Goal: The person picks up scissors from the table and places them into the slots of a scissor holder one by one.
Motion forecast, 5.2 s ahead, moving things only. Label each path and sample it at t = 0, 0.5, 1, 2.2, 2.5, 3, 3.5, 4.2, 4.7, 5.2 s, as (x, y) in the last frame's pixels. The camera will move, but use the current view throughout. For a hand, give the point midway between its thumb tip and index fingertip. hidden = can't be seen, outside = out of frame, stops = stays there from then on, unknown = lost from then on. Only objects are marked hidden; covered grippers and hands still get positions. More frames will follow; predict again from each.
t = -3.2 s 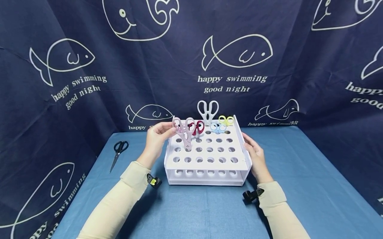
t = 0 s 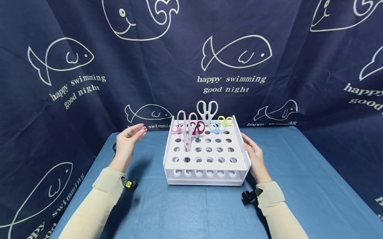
left hand: (147, 127) (135, 132) (129, 135) (125, 140) (125, 143) (125, 145) (121, 148) (120, 147) (119, 149) (117, 147)

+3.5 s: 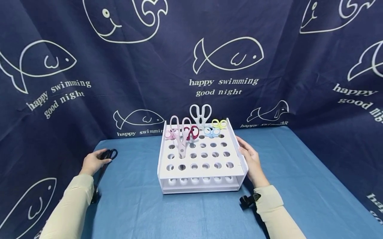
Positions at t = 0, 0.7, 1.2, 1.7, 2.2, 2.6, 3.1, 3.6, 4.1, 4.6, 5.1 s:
black-handled scissors: (108, 157) (107, 156) (106, 158) (107, 160) (108, 152) (111, 138) (118, 130) (118, 120) (123, 110) (145, 110) (165, 109)
left hand: (110, 156) (109, 156) (108, 158) (106, 155) (107, 146) (110, 133) (117, 123) (117, 111) (121, 102) (140, 100) (158, 101)

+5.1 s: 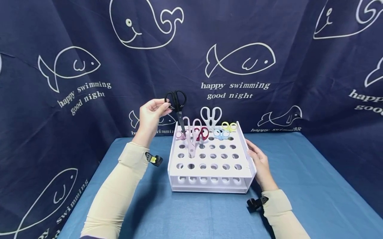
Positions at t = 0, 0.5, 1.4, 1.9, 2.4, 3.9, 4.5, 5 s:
black-handled scissors: (178, 108) (188, 113) (200, 118) (211, 122) (221, 130) (225, 143) (225, 147) (226, 149)
left hand: (171, 102) (181, 106) (195, 111) (206, 115) (217, 123) (220, 137) (221, 145) (221, 147)

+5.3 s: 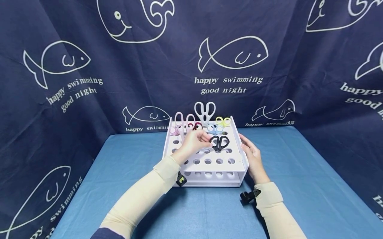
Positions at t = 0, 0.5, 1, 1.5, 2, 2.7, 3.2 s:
left hand: (215, 143) (215, 143) (215, 143) (216, 141) (216, 139) (210, 137) (200, 136)

